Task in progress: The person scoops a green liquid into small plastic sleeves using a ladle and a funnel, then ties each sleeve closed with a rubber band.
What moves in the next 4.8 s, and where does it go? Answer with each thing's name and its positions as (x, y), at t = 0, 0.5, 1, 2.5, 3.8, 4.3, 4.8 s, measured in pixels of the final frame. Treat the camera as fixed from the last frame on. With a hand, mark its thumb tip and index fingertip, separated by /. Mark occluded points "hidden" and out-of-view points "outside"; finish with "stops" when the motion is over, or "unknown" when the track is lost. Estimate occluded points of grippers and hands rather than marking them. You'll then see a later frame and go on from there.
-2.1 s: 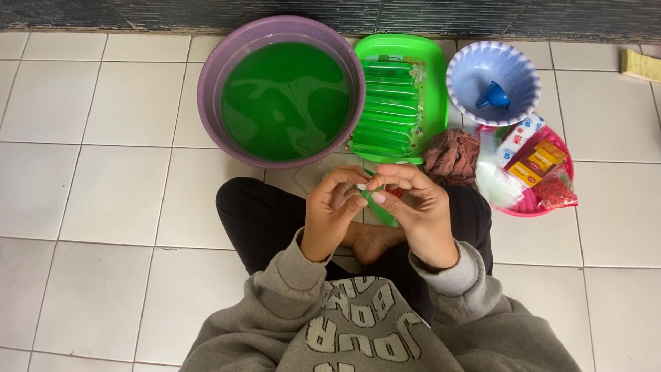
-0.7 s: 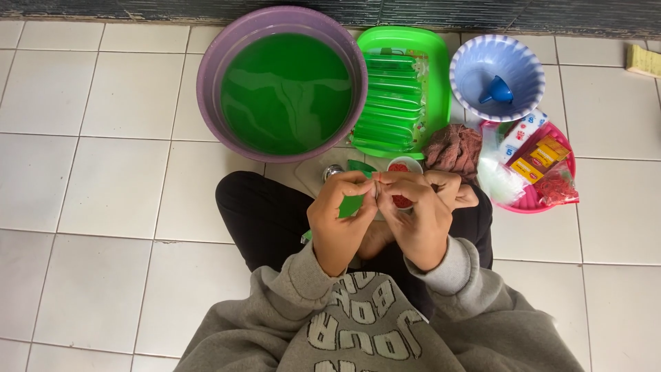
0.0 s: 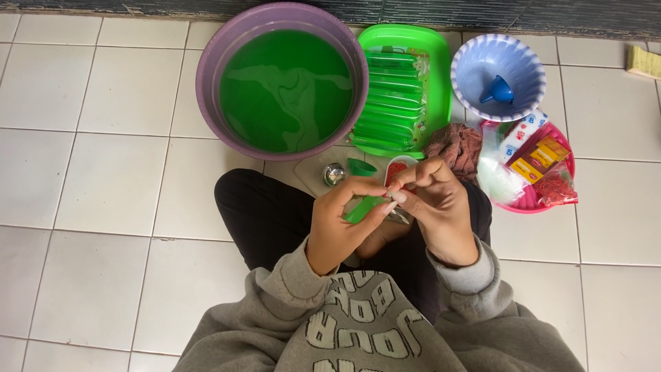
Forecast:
filled green plastic sleeve: (362, 209) (365, 227) (378, 233) (359, 212) (367, 224) (354, 250) (351, 249)
red rubber band: (389, 192) (396, 212) (413, 231) (388, 193) (397, 214) (387, 216) (382, 210)
left hand: (392, 203)/(387, 190) (388, 214)/(390, 213) (400, 224)/(401, 223) (382, 201)/(381, 194) (387, 220)/(392, 211) (380, 219)/(388, 208) (379, 214)/(386, 205)
right hand: (395, 194)/(418, 182) (401, 208)/(404, 217) (427, 244)/(427, 246) (394, 198)/(388, 189) (402, 202)/(413, 220) (401, 207)/(402, 199) (388, 203)/(386, 203)

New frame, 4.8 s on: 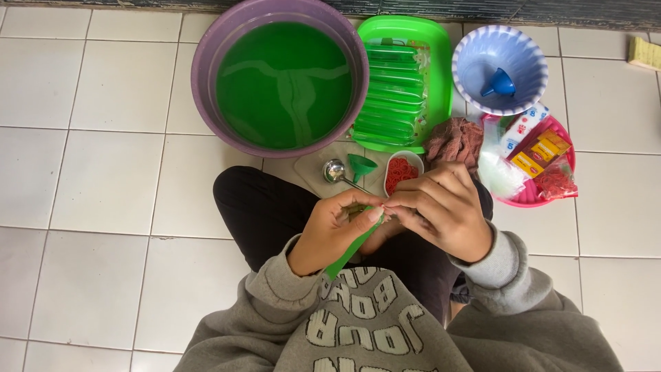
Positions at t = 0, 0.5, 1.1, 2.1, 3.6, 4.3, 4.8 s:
filled green plastic sleeve: (352, 248) (359, 245) (359, 225) (407, 88) hidden hidden hidden
red rubber band: (383, 209) (384, 212) (368, 192) hidden hidden hidden hidden
left hand: (380, 213)/(387, 202) (381, 213)/(387, 207) (362, 193)/(369, 182) (391, 115)/(390, 98) (452, 163)/(451, 158) (465, 151)/(459, 151) (466, 149)/(460, 151)
right hand: (389, 202)/(387, 202) (390, 212)/(390, 211) (386, 190)/(366, 188) (431, 90)/(441, 88) (476, 160)/(485, 157) (468, 152)/(472, 154) (469, 149)/(473, 153)

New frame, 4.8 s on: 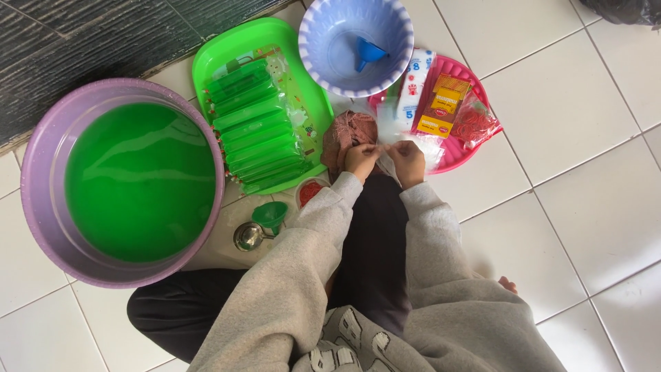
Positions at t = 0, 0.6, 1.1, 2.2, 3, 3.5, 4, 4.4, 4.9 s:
clear plastic sleeve: (386, 157) (455, 144) (278, 245) (228, 314) (225, 343) (228, 343) (229, 349) (210, 368) (231, 352)
green funnel: (270, 215) (270, 215) hidden (270, 217) (252, 316) (252, 325) (224, 357) outside (223, 369)
left hand: (383, 147)/(380, 148) (384, 145)/(376, 145) (256, 234)/(257, 224) (232, 306)/(229, 307) (226, 339)/(224, 333) (240, 336)/(232, 332) (241, 338)/(240, 325) (229, 342)/(233, 331) (244, 338)/(244, 331)
right hand: (387, 144)/(395, 143) (469, 132)/(463, 127) (307, 253)/(305, 237) (282, 224)/(285, 217) (281, 328)/(284, 321) (280, 338)/(283, 332) (255, 370)/(252, 364) outside outside/(254, 368)

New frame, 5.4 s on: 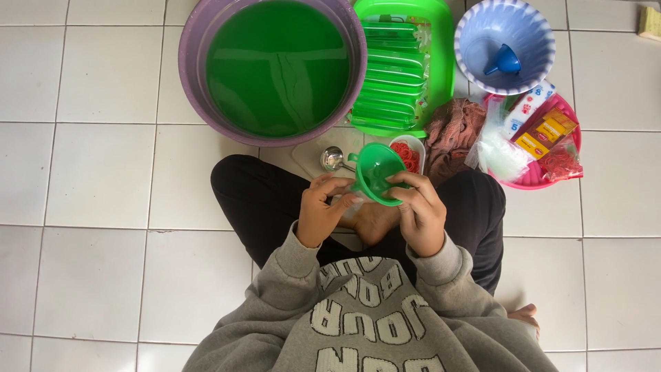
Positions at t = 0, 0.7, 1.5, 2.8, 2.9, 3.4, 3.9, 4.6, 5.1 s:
green funnel: (379, 175) (356, 200) (294, 167) (296, 142) stops
metal ladle: (345, 166) (345, 166) (356, 166) (279, 34) (282, 28) hidden hidden hidden hidden
left hand: (358, 192)/(354, 182) (350, 195)/(333, 167) (309, 174)/(280, 160) (292, 143)/(273, 135) (289, 141)/(276, 131) (297, 144)/(273, 135) (294, 140)/(270, 132) (296, 144)/(272, 135) (298, 144)/(272, 135)
right hand: (395, 196)/(385, 193) (375, 213)/(365, 214) (383, 182)/(387, 177) (316, 57)/(315, 56) (321, 50)/(318, 45) (357, 73)/(359, 82) (291, 104)/(304, 111) (346, 46)/(348, 46) (295, 71)/(291, 64)

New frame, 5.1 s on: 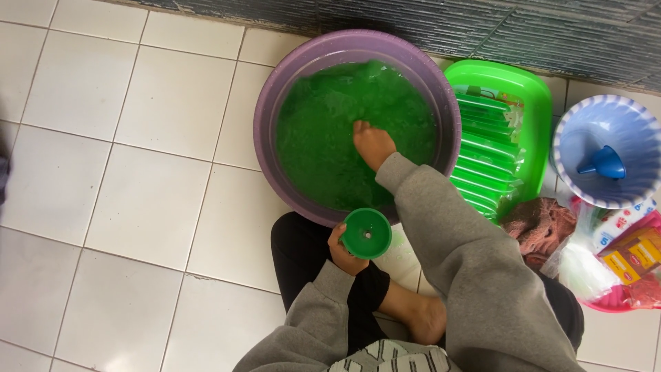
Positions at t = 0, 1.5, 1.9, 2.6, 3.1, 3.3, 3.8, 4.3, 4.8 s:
green funnel: (366, 234) (365, 231) (366, 229) (369, 229) (369, 227) (369, 227) (370, 227) (383, 231) (400, 219)
metal ladle: hidden hidden hidden (373, 161) (402, 106) (403, 135) (418, 184) (431, 187) (460, 238)
left hand: (368, 238)/(342, 223) (366, 236)/(342, 224) (368, 239)/(342, 224) (372, 237)/(344, 224) (371, 236)/(345, 223) (371, 236)/(344, 222) (370, 239)/(345, 222) (389, 248)/(357, 216) (404, 234)/(371, 198)
right hand: (367, 136)/(364, 127) (437, 124)/(437, 119) (451, 158)/(451, 155) (388, 166)/(401, 164) (418, 127)/(430, 117) (415, 149)/(425, 141) (428, 186)/(446, 187) (467, 185)/(483, 189) (511, 255)/(528, 250)

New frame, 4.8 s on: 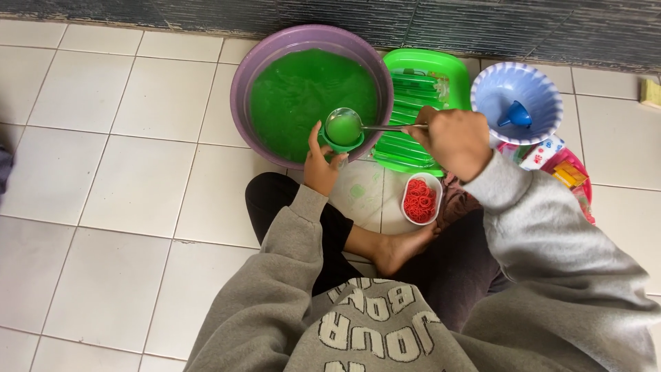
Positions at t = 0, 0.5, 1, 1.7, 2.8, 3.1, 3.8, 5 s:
clear plastic sleeve: hidden (342, 162) (328, 163) (322, 161) (343, 165) (342, 165) (335, 159) (324, 161)
green funnel: (342, 139) (339, 130) (318, 125) (317, 128) (340, 132) (340, 130) (327, 121) (319, 125)
metal ladle: (377, 128) (375, 126) (361, 86) (362, 126) (374, 123) (375, 120) (371, 93) (363, 116)
left hand: (346, 152)/(318, 125) (341, 146)/(313, 118) (327, 141)/(294, 117) (320, 141)/(296, 122) (347, 149)/(316, 115) (344, 147)/(314, 112) (337, 142)/(302, 105) (324, 143)/(295, 114)
right hand: (412, 131)/(425, 129) (421, 148)/(435, 151) (402, 118)/(410, 117) (387, 135)/(388, 139) (422, 142)/(419, 133) (426, 140)/(426, 133) (427, 127)/(435, 130) (388, 130)/(393, 133)

